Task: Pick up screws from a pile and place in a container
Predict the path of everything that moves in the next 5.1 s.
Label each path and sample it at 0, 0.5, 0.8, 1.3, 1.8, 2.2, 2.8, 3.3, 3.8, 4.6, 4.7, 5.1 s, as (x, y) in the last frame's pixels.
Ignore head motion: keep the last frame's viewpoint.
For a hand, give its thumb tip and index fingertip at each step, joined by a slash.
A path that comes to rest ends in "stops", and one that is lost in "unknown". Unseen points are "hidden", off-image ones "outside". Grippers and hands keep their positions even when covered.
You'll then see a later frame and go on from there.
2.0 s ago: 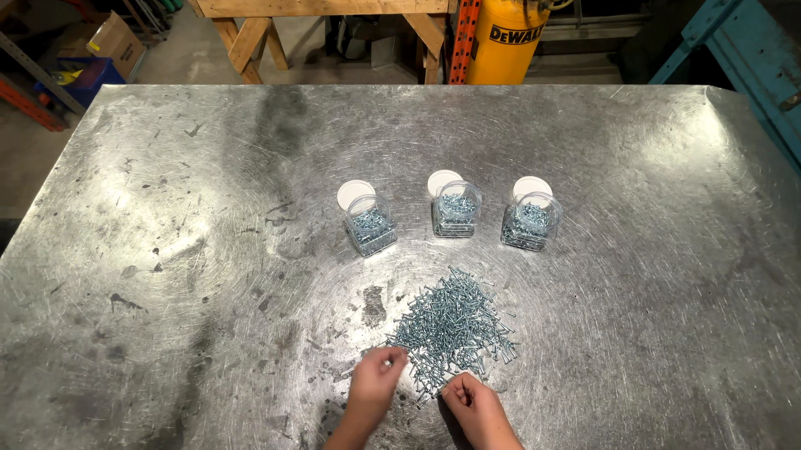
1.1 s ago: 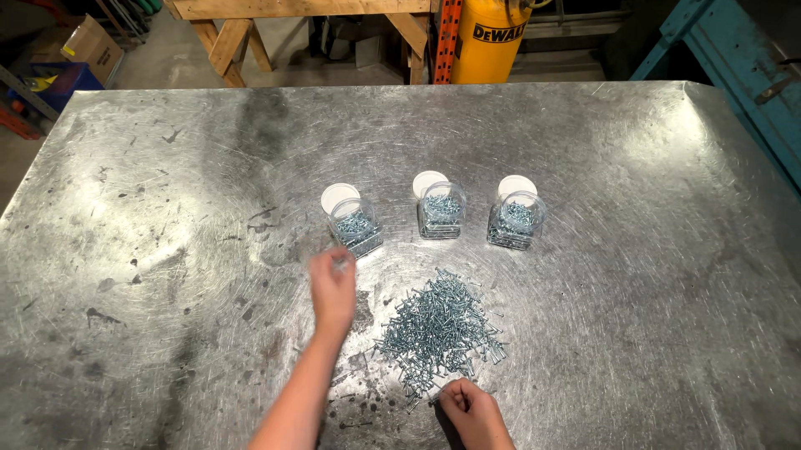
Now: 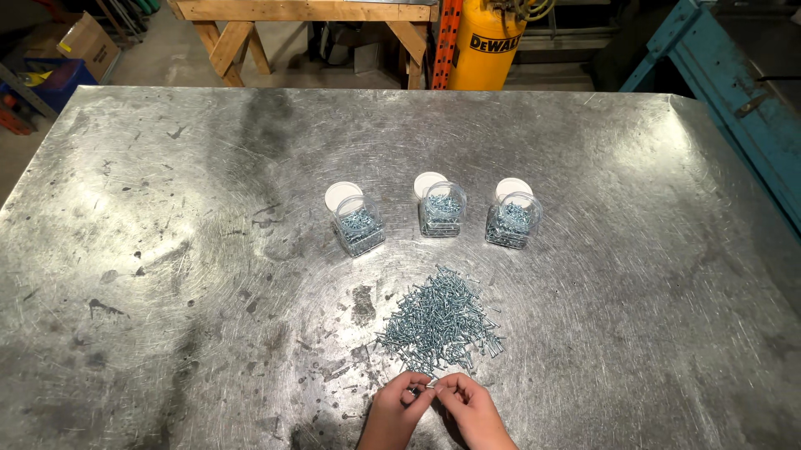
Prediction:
small silver screw: (432, 384) (431, 382) (443, 356) (462, 209) hidden hidden hidden hidden hidden hidden hidden hidden
small silver screw: hidden hidden hidden hidden hidden hidden hidden (417, 379) (389, 327) (364, 273) (348, 240) (351, 216)
left hand: (430, 394)/(430, 388) (427, 386)/(428, 382) (421, 380)/(421, 372) (414, 384)/(416, 379) (413, 390)/(413, 384) (422, 404)/(410, 399) (409, 395)/(409, 393) (416, 392)/(415, 386) (392, 332)/(393, 334) (365, 277)/(367, 275) (351, 246)/(353, 240) (353, 220)/(354, 220)
right hand: (435, 389)/(435, 393) (436, 383)/(437, 391) (444, 355)/(439, 358) (464, 213)/(464, 212) (465, 267)/(464, 259) (453, 406)/(447, 394) (447, 418)/(439, 407) (448, 416)/(438, 407) (439, 412)/(432, 404) (440, 408)/(432, 402) (442, 406)/(433, 402) (447, 401)/(438, 397)

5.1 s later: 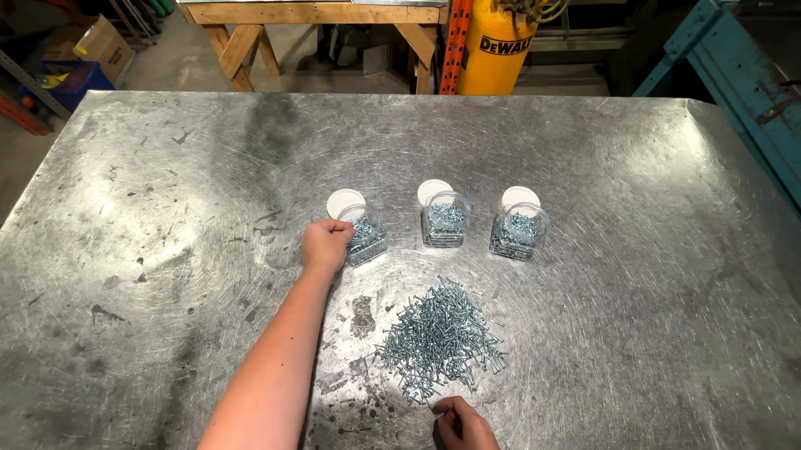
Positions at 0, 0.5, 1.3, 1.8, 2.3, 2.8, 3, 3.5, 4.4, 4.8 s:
small silver screw: hidden hidden hidden (413, 354) (415, 368) (408, 368) (407, 348) (419, 261) hidden hidden
left hand: (352, 231)/(353, 230) (366, 295)/(369, 303) (420, 369)/(412, 365) (420, 367)/(414, 368) (419, 374)/(425, 375) (392, 335)/(415, 334) (404, 330)/(415, 333) (407, 228)/(425, 238) (424, 179)/(451, 189) (420, 321)/(422, 330)

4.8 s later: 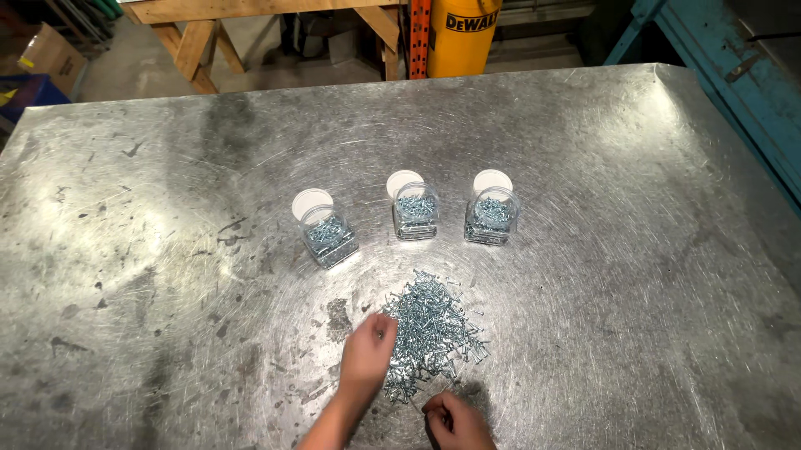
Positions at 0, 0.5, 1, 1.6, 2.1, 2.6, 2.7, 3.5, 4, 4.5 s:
small silver screw: hidden hidden (404, 355) (417, 337) (475, 242) (507, 200) hidden hidden hidden hidden
left hand: (394, 322)/(397, 330) (408, 357)/(399, 355) (399, 352)/(400, 353) (402, 334)/(421, 331) (475, 241)/(480, 240) (495, 199)/(500, 199) (492, 199)/(494, 202) (407, 357)/(405, 354) (413, 389)/(402, 363) (414, 389)/(396, 358)
right hand: (432, 416)/(426, 414) (433, 421)/(426, 419) (438, 421)/(432, 420) (441, 420)/(434, 420) (449, 419)/(442, 416) (462, 414)/(453, 410) (461, 414)/(453, 410) (441, 427)/(435, 427) (438, 437)/(431, 432) (438, 438)/(432, 434)

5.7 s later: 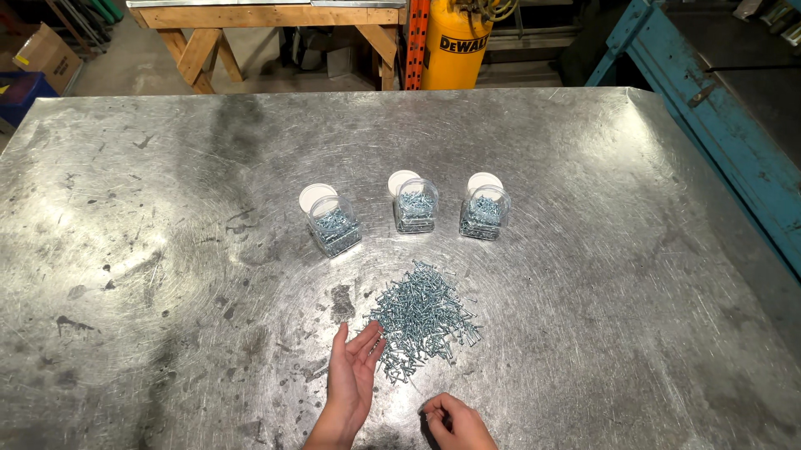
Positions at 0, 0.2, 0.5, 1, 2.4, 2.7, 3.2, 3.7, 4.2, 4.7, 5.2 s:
small silver screw: (364, 355) (368, 348) (373, 345) (376, 340) (310, 222) (324, 203) (331, 213) hidden hidden hidden hidden
left hand: (344, 327)/(374, 325) (365, 331)/(376, 326) (379, 345)/(375, 332) (377, 342)/(381, 328) (274, 199)/(312, 196) (290, 181)/(319, 185) (306, 190)/(329, 196) (319, 219)/(333, 219) (379, 339)/(380, 337) (386, 338)/(384, 335) (390, 329)/(389, 318)

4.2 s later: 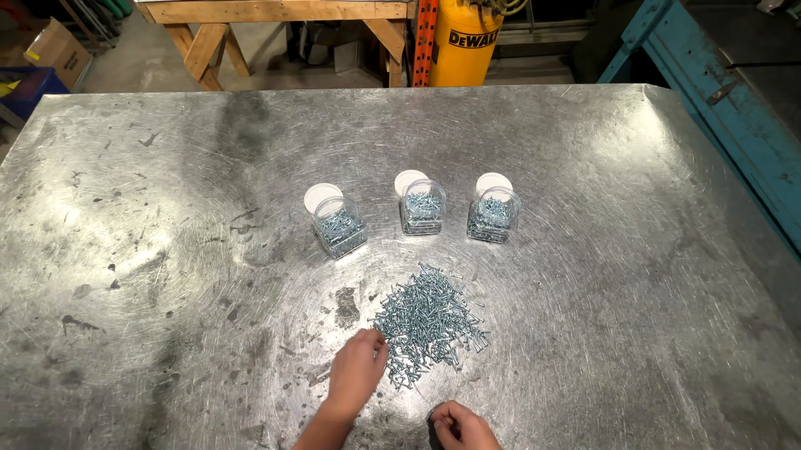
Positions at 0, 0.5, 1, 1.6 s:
left hand: (384, 345)/(385, 343) (392, 343)/(389, 340) (396, 336)/(395, 324) (410, 326)/(408, 310)

